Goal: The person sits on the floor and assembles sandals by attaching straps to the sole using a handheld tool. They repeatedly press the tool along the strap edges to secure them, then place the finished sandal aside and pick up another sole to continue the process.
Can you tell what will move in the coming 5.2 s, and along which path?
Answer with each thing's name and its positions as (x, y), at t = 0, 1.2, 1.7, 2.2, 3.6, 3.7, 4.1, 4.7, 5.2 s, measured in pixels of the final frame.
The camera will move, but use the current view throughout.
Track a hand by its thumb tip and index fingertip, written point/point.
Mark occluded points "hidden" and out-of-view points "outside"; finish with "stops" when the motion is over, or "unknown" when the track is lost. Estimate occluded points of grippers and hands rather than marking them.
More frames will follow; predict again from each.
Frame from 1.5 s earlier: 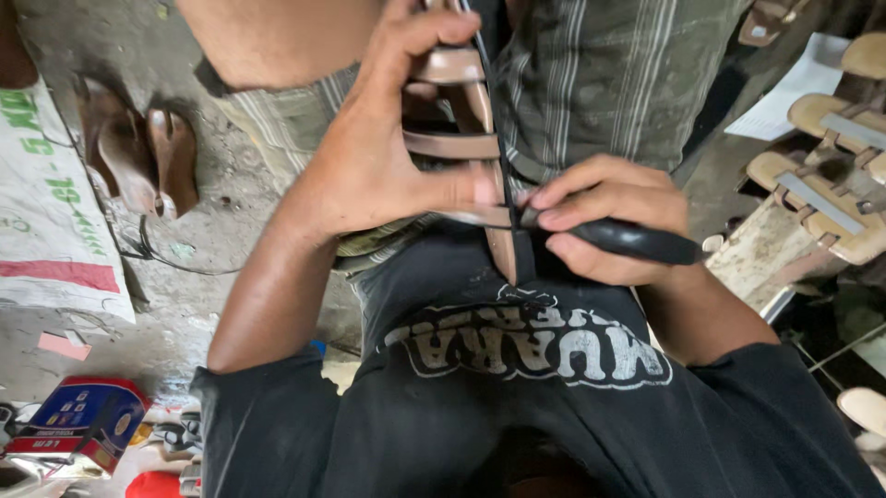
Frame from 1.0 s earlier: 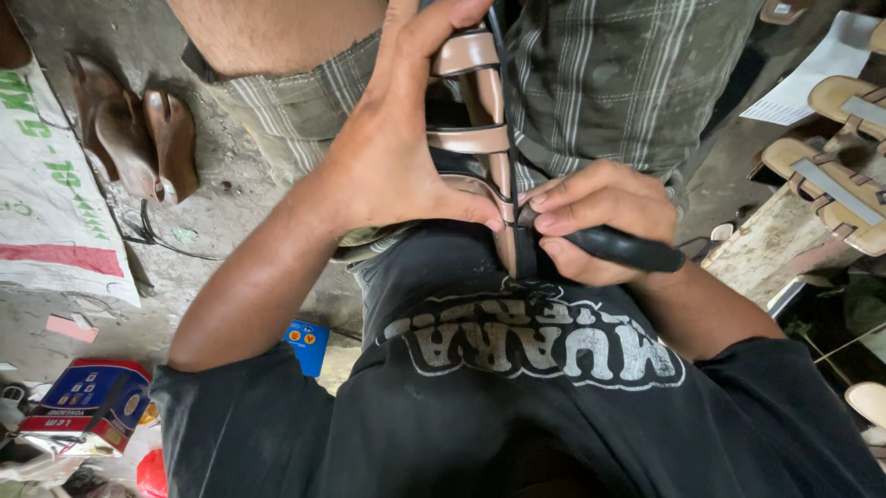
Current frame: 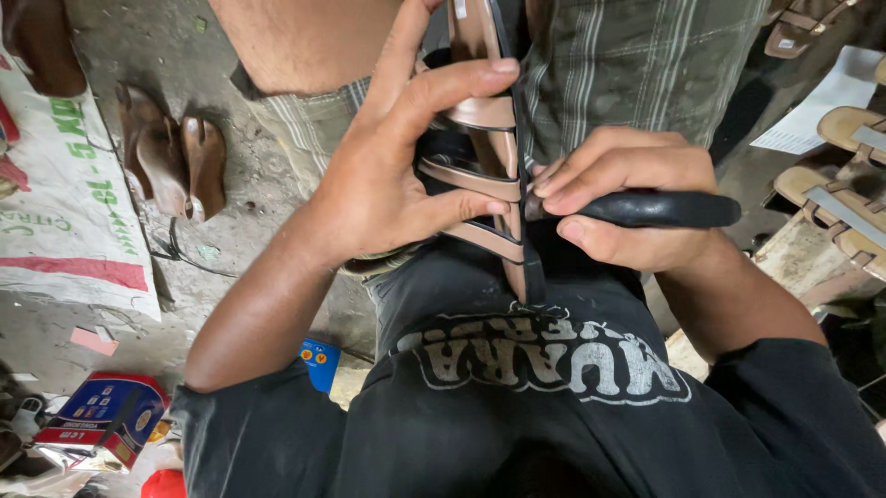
brown strappy sandal with pearl studs: (487, 145) (492, 156) (505, 157) (505, 114) (586, 106) (593, 74) (545, 148) (491, 167) (477, 148)
black-handled hand tool: (641, 209) (673, 194) (721, 180) (671, 176) (859, 192) (877, 170) (718, 190) (675, 242) (667, 262)
left hand: (494, 211)/(492, 88) (517, 201)/(489, 12) (528, 187)/(529, 32) (519, 201)/outside (619, 176)/outside (627, 165)/outside (559, 219)/(624, 55) (545, 252)/(589, 201) (545, 282)/(540, 253)
right hand: (559, 225)/(558, 201) (573, 213)/(567, 188) (596, 216)/(590, 189) (583, 178)/(588, 151) (697, 196)/(700, 150) (716, 166)/(720, 121) (616, 202)/(617, 179) (595, 253)/(599, 240) (596, 282)/(592, 268)

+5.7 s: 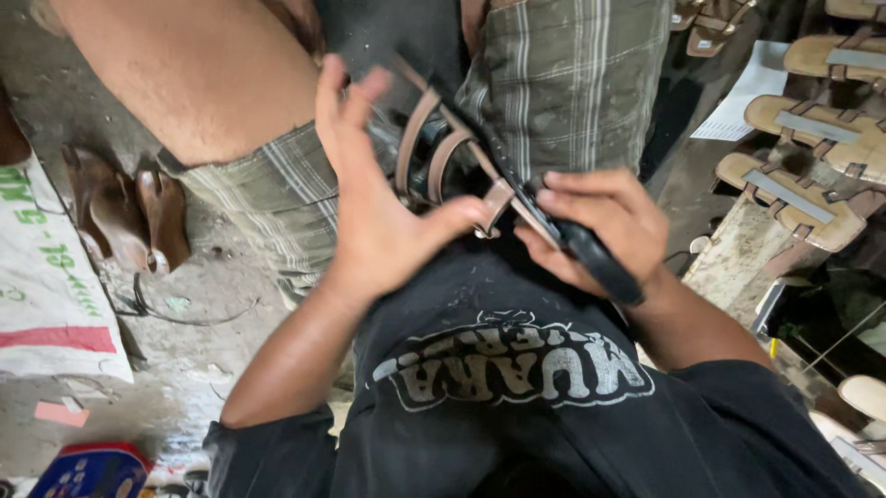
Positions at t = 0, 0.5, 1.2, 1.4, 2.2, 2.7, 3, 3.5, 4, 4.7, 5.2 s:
brown strappy sandal with pearl studs: (478, 163) (475, 198) (474, 202) (477, 207) (483, 219) (425, 222) (438, 229) (432, 230) (437, 236) (441, 236) (450, 235)
black-handled hand tool: (588, 253) (621, 285) (609, 275) (609, 280) (613, 291) (597, 272) (602, 267) (596, 297) (592, 271) (596, 262) (596, 241)
left hand: (489, 213)/(370, 91) (492, 297)/(465, 124) (495, 291)/(466, 153) (507, 296)/(473, 151) (495, 301)/(486, 214) (415, 202)/(299, 44) (451, 272)/(348, 89) (458, 279)/(362, 94) (460, 293)/(362, 107) (459, 284)/(407, 128) (475, 266)/(442, 140)
right hand: (516, 231)/(546, 196) (564, 301)/(561, 281) (553, 298)/(551, 280) (550, 304)/(548, 287) (541, 328)/(544, 310) (550, 315)/(544, 298) (550, 306)/(539, 287) (523, 317)/(525, 300) (524, 313)/(519, 289) (518, 304)/(518, 284) (522, 292)/(513, 275)

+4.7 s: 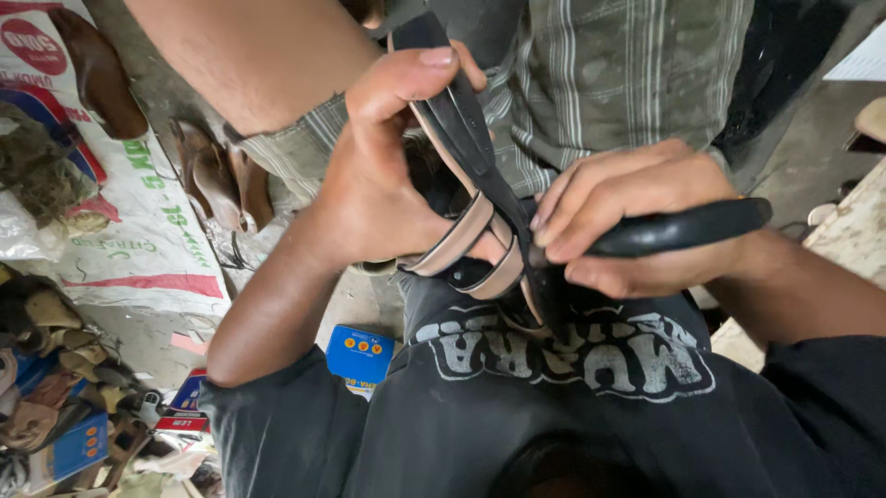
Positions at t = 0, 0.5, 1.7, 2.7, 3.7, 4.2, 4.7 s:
brown strappy sandal with pearl studs: (478, 201) (490, 199) (499, 205) (611, 127) (471, 46) (472, 104) (475, 107)
black-handled hand tool: (662, 231) (665, 206) (673, 157) hidden (692, 146) stops
left hand: (503, 252)/(433, 82) (521, 233)/(475, 92) (493, 170)/(493, 46) (424, 41)/outside outside (389, 73)/outside (413, 45)/(458, 5)
right hand: (565, 276)/(566, 255) (570, 263)/(561, 244) (568, 187)/(566, 157) (607, 171)/(611, 65) (535, 101)/(501, 95) (545, 141)/(525, 134) (542, 161)/(514, 139)

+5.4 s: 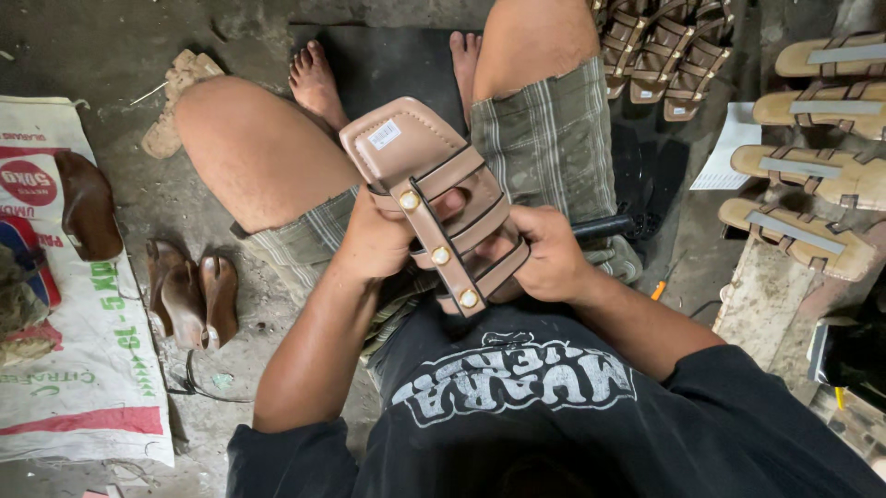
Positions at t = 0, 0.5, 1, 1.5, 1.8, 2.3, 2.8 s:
brown strappy sandal with pearl studs: (436, 208) (448, 127) (440, 97) (474, 96) (484, 88) (537, 56) (529, 39)
left hand: (454, 199)/(449, 173) (391, 85)/(424, 65) (328, 35)/(451, 25) (369, 34)/(463, 24) (377, 29)/(455, 0) (505, 166)/(514, 134) (533, 197)/(485, 94)
right hand: (482, 242)/(479, 241) (487, 215)/(477, 202) (472, 218)/(457, 177) (530, 214)/(492, 194) (538, 215)/(496, 188) (526, 182)/(517, 150) (565, 161)/(522, 133)

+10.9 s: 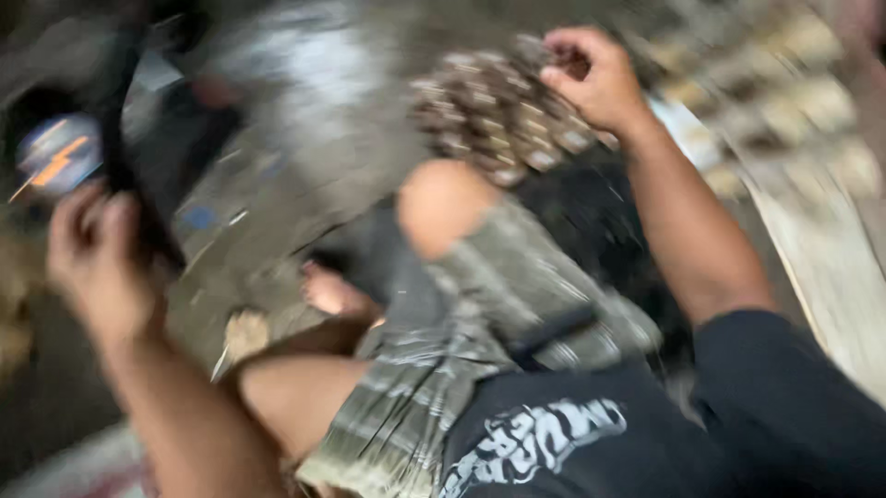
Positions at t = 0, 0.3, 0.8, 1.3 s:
black rubber sole: (138, 194) (436, 267) (504, 229) (485, 234)
tan insole with straps and grey strip: (789, 177) (816, 181) (734, 152) (535, 81)
left hand: (126, 194)/(103, 179) (388, 265)/(386, 247) (451, 246)/(428, 227) (359, 101)/(373, 68)
right hand: (541, 64)/(547, 35) (736, 170)/(734, 169) unknown

